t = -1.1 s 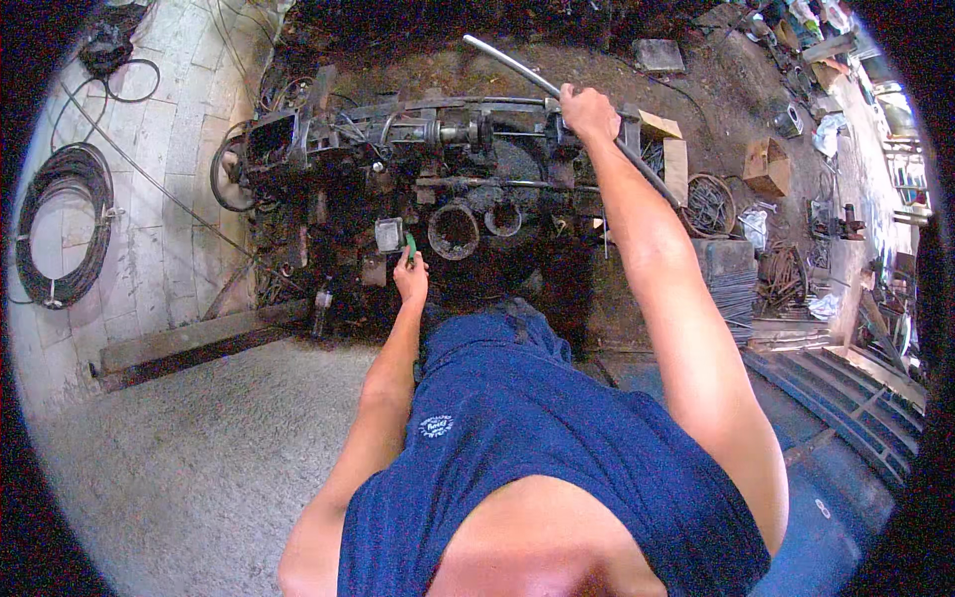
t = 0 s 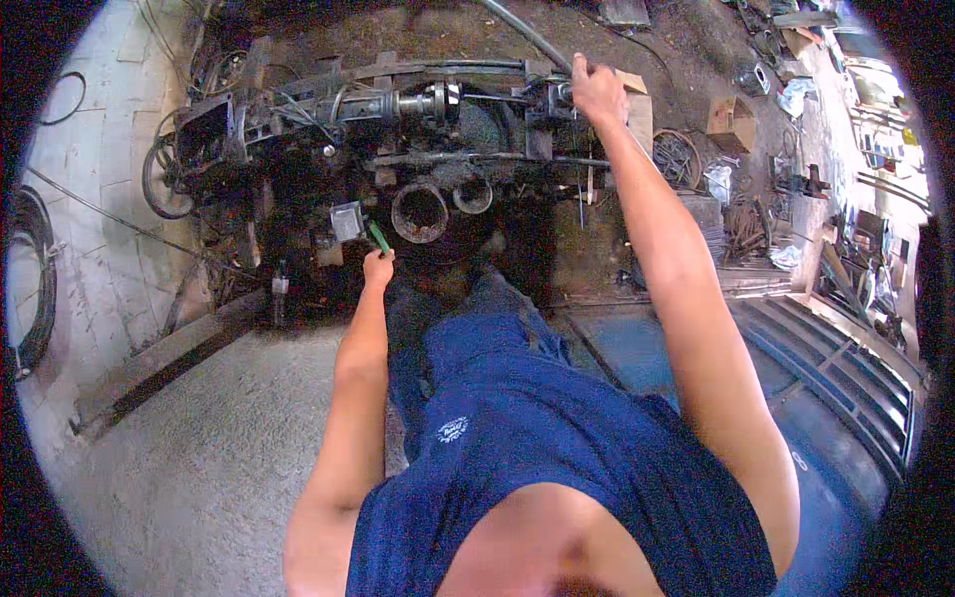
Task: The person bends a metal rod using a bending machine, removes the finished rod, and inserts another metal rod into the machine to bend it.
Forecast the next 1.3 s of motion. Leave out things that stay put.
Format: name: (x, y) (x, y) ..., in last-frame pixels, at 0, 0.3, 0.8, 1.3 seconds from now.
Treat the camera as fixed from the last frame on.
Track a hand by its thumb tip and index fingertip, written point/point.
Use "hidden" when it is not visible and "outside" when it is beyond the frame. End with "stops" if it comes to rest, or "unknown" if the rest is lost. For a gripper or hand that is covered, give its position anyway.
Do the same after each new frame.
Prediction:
long metal lever bar: (567, 67) (577, 68) (554, 67) (599, 81)
left hand: (395, 248)/(393, 254) (400, 251)/(394, 255) (388, 249)/(373, 250) (395, 208)/(386, 198)
right hand: (581, 58)/(595, 77) (586, 55)/(601, 84) (556, 72)/(573, 79) (600, 89)/(611, 80)

